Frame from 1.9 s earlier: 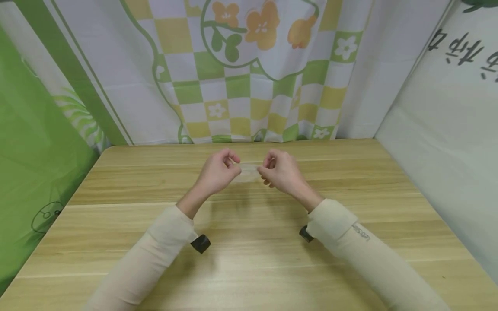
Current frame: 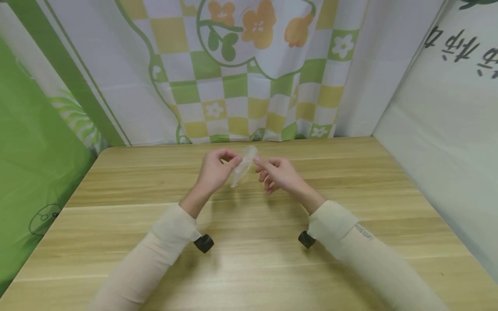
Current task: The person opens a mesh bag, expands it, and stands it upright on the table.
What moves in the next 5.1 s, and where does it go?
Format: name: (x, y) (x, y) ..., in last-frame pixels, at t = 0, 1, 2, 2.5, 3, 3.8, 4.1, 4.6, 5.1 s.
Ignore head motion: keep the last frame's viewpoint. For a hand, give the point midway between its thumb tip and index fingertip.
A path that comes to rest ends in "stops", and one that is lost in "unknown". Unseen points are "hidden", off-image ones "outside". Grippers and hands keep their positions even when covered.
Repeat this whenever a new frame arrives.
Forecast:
translucent white mesh drawstring bag: (244, 166) (249, 176) (251, 164) (250, 171) (249, 171) (247, 175) (248, 174) stops

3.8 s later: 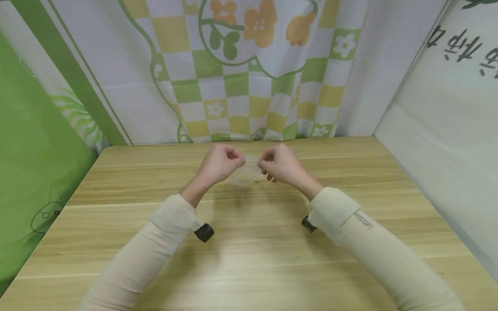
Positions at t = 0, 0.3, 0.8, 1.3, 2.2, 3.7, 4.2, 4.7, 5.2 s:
translucent white mesh drawstring bag: (247, 174) (248, 173) (251, 173) (251, 170) (249, 171) (251, 183) (247, 182) stops

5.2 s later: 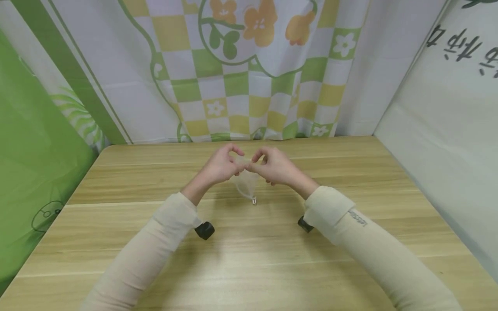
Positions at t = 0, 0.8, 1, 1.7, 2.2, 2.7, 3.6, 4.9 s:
translucent white mesh drawstring bag: (246, 180) (249, 182) (251, 182) (249, 183) (247, 181) (245, 176) (248, 148) (254, 150)
right hand: (253, 165) (253, 160) (256, 160) (257, 164) (261, 167) (261, 159) (265, 158) (277, 149)

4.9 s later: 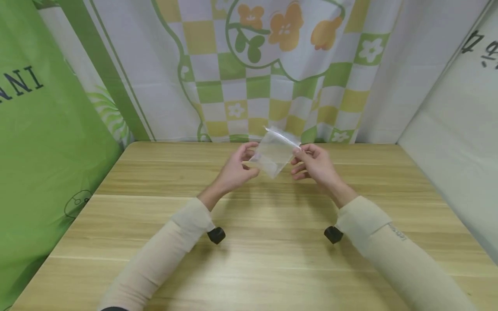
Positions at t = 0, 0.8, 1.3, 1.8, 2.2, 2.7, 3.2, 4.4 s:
translucent white mesh drawstring bag: (274, 153) (274, 169) (274, 173) (274, 174) (274, 175) (272, 183) (271, 207) (272, 207)
left hand: (262, 157) (265, 165) (266, 168) (266, 170) (263, 170) (261, 175) unknown
right hand: (296, 152) (294, 163) (293, 168) (294, 169) (295, 173) (296, 178) (304, 190) (296, 195)

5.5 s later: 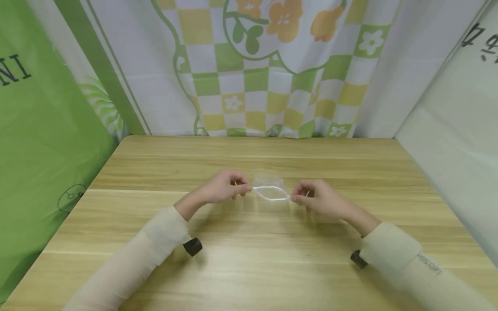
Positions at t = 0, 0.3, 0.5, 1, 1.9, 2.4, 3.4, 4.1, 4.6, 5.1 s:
translucent white mesh drawstring bag: (270, 188) (273, 182) (275, 182) (275, 178) (271, 171) (269, 168) (273, 151) (272, 152) stops
left hand: (254, 190) (258, 173) (259, 172) (260, 170) (261, 163) (270, 166) (270, 163) (267, 163) stops
right hand: (296, 199) (300, 177) (300, 172) (299, 170) (292, 175) (281, 180) (283, 164) (284, 166) stops

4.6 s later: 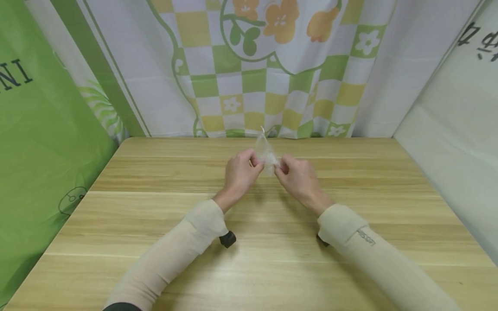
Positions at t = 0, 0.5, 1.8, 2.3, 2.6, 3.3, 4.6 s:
translucent white mesh drawstring bag: (266, 153) (267, 152) (277, 162) (276, 161) (277, 161) (276, 169) (276, 174)
left hand: (262, 164) (262, 162) (271, 168) (268, 175) (260, 160) (269, 157) (270, 168)
right hand: (283, 170) (283, 169) (276, 148) (277, 147) (277, 150) (278, 160) (283, 172)

